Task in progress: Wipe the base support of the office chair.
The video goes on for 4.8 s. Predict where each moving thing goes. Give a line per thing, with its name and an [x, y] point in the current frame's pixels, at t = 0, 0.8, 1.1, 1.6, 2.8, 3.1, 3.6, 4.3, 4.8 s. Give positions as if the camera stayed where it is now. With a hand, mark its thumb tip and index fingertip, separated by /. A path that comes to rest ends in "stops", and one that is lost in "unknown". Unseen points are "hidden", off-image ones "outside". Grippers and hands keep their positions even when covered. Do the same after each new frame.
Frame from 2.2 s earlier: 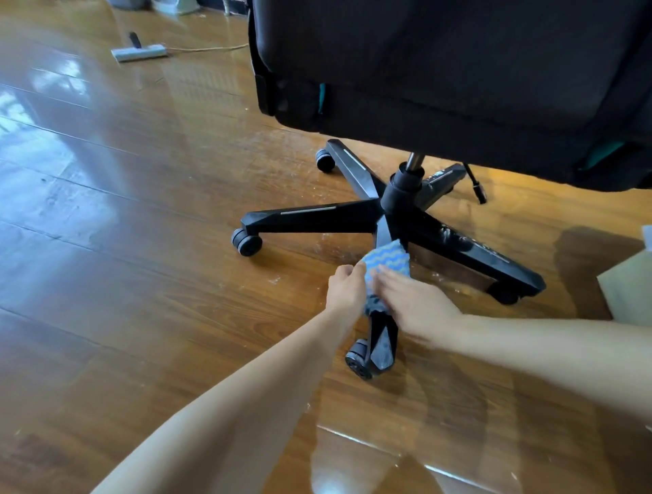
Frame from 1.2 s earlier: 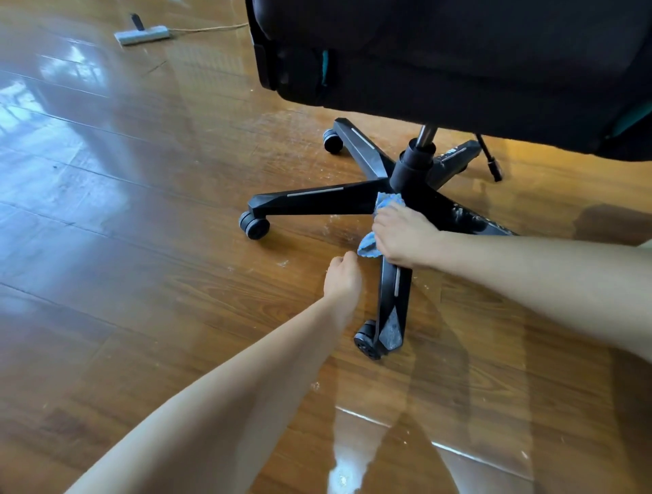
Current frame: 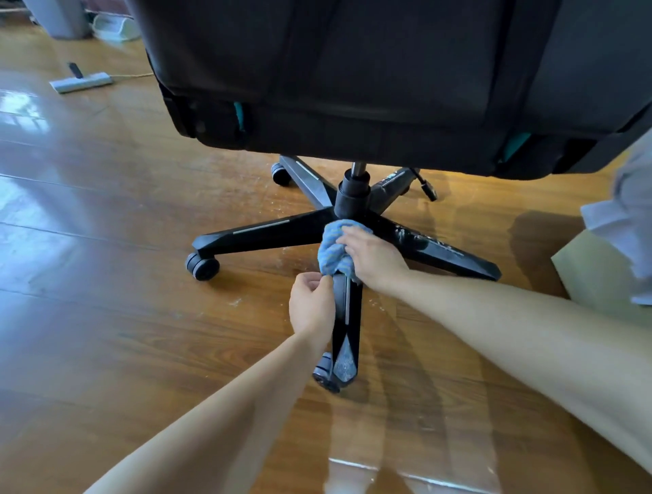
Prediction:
blue and white wavy-patterned rag: [338, 247] [339, 238] [340, 242] [347, 249] [346, 237] [344, 258] [354, 250] [349, 236] [349, 280]
black office chair with five-legged wheeled base: [350, 212] [350, 212] [353, 210] [351, 232] [360, 227] stops
left hand: [322, 277]/[322, 275] [367, 313]/[327, 275] [355, 322]/[326, 273] [296, 333]/[295, 274] [329, 297]/[339, 307] [331, 302]/[349, 315] [328, 304]/[350, 323] [319, 283]/[341, 306] [322, 310]/[331, 331]
right hand: [350, 250]/[339, 241] [346, 241]/[338, 231] [357, 237]/[345, 237] [352, 237]/[341, 235] [373, 236]/[360, 225] [363, 277]/[361, 254] [363, 269]/[358, 248] [371, 237]/[356, 228] [370, 303]/[354, 277]

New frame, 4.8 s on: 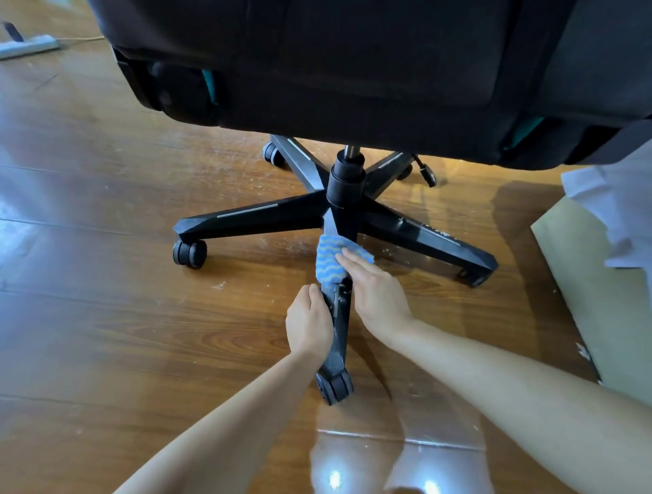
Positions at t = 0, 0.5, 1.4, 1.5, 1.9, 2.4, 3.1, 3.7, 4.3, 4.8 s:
blue and white wavy-patterned rag: [336, 258] [340, 277] [341, 250] [340, 249] [337, 277] [331, 326] [325, 266] [316, 289] [316, 239] [324, 233]
left hand: [310, 288]/[320, 309] [308, 293]/[319, 308] [310, 313]/[323, 329] [310, 315]/[326, 329] [313, 319]/[333, 324] [311, 325]/[327, 326] [291, 320]/[301, 309] [285, 311]/[294, 301] [300, 295]/[307, 287] [301, 292]/[307, 285]
right hand: [358, 279]/[341, 254] [360, 301]/[348, 278] [365, 268]/[354, 251] [358, 266]/[349, 249] [360, 291]/[345, 273] [356, 338]/[339, 322] [351, 280]/[336, 275] [328, 297]/[320, 293] [320, 255]/[321, 253] [341, 250]/[326, 231]

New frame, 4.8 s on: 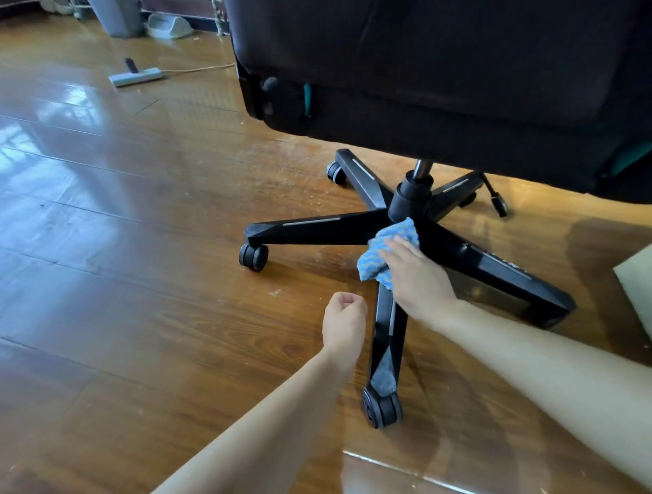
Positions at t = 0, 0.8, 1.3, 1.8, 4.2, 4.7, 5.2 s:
blue and white wavy-patterned rag: [384, 252] [395, 247] [395, 295] [397, 267] hidden [421, 205] [389, 251]
black office chair with five-legged wheeled base: [409, 215] [409, 215] [409, 215] [409, 215] hidden [385, 210] [385, 210]
left hand: [357, 308]/[363, 302] [377, 297]/[376, 286] [373, 317]/[386, 312] [380, 303]/[385, 310] unknown
right hand: [401, 270]/[385, 250] [403, 258]/[396, 240] [402, 326]/[398, 300] [409, 290]/[403, 270] unknown

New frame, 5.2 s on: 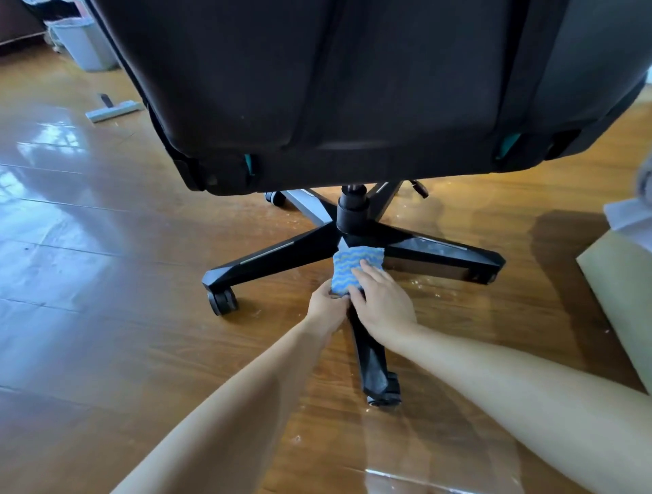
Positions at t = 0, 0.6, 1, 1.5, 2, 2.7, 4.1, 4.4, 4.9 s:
blue and white wavy-patterned rag: [354, 267] [347, 248] [350, 262] [351, 254] [363, 248] [357, 261] [364, 296] [366, 315] [371, 350]
left hand: [348, 297]/[351, 286] [353, 291]/[341, 280] [354, 291]/[340, 280] [354, 291]/[344, 280] [352, 291]/[342, 281] [353, 304]/[343, 288] [343, 320]/[346, 293] [344, 313]/[350, 298] [352, 310]/[360, 324]
right hand: [353, 285]/[355, 267] [359, 265]/[348, 243] [357, 286]/[349, 269] [368, 264]/[354, 254] [380, 262]/[368, 255] [373, 274]/[360, 260] [378, 326]/[363, 297] [384, 342]/[363, 312] [396, 389]/[375, 355]

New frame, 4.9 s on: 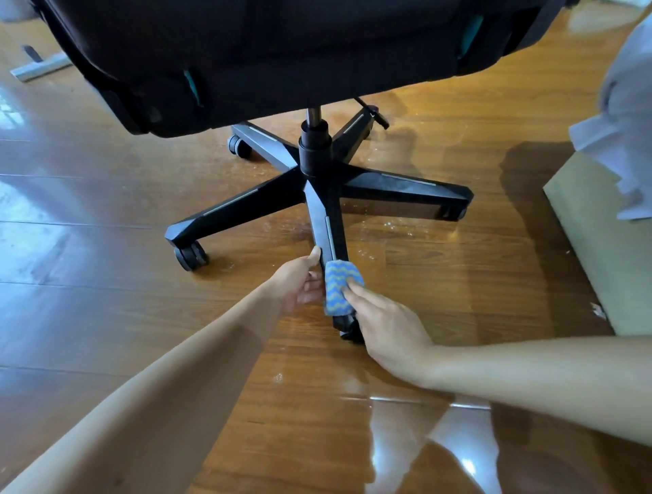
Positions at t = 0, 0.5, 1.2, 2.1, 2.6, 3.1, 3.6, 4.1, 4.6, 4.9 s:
blue and white wavy-patterned rag: [342, 286] [336, 281] [326, 287] [308, 190] [304, 196] [310, 236] [317, 225] [344, 213] [340, 188] [282, 203]
left hand: [322, 251]/[333, 265] [317, 256]/[327, 270] [301, 275]/[316, 273] [286, 258]/[290, 251] [277, 259]/[283, 251] [285, 259]/[293, 250] [289, 239]/[296, 237] [307, 236]/[304, 230] [319, 232]/[305, 224] [299, 241]/[302, 230]
right hand: [367, 319]/[346, 290] [353, 307]/[338, 284] [342, 314]/[324, 300] [298, 226]/[301, 215] [304, 229]/[303, 218] [313, 258]/[306, 251] [324, 239]/[311, 226] [348, 226]/[347, 244] [342, 201]/[336, 206] [304, 188]/[289, 187]

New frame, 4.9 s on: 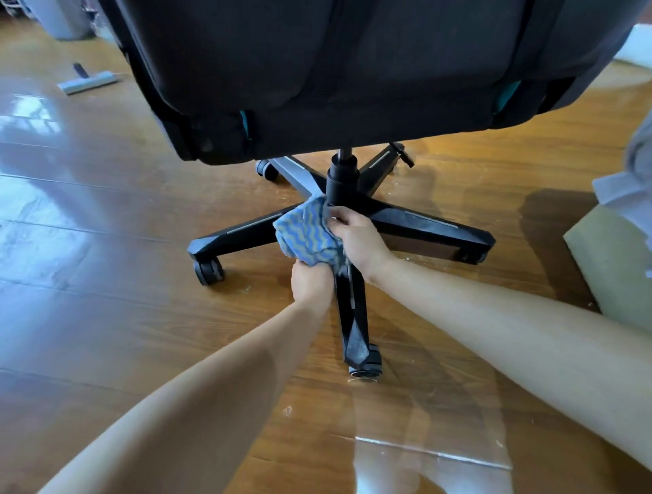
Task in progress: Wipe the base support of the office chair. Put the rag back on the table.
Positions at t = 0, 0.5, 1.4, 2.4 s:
blue and white wavy-patterned rag: [309, 233] [233, 268] hidden hidden
left hand: [320, 271]/[323, 260] [181, 246]/[218, 254] unknown
right hand: [332, 221]/[318, 218] [236, 256]/[241, 253] unknown

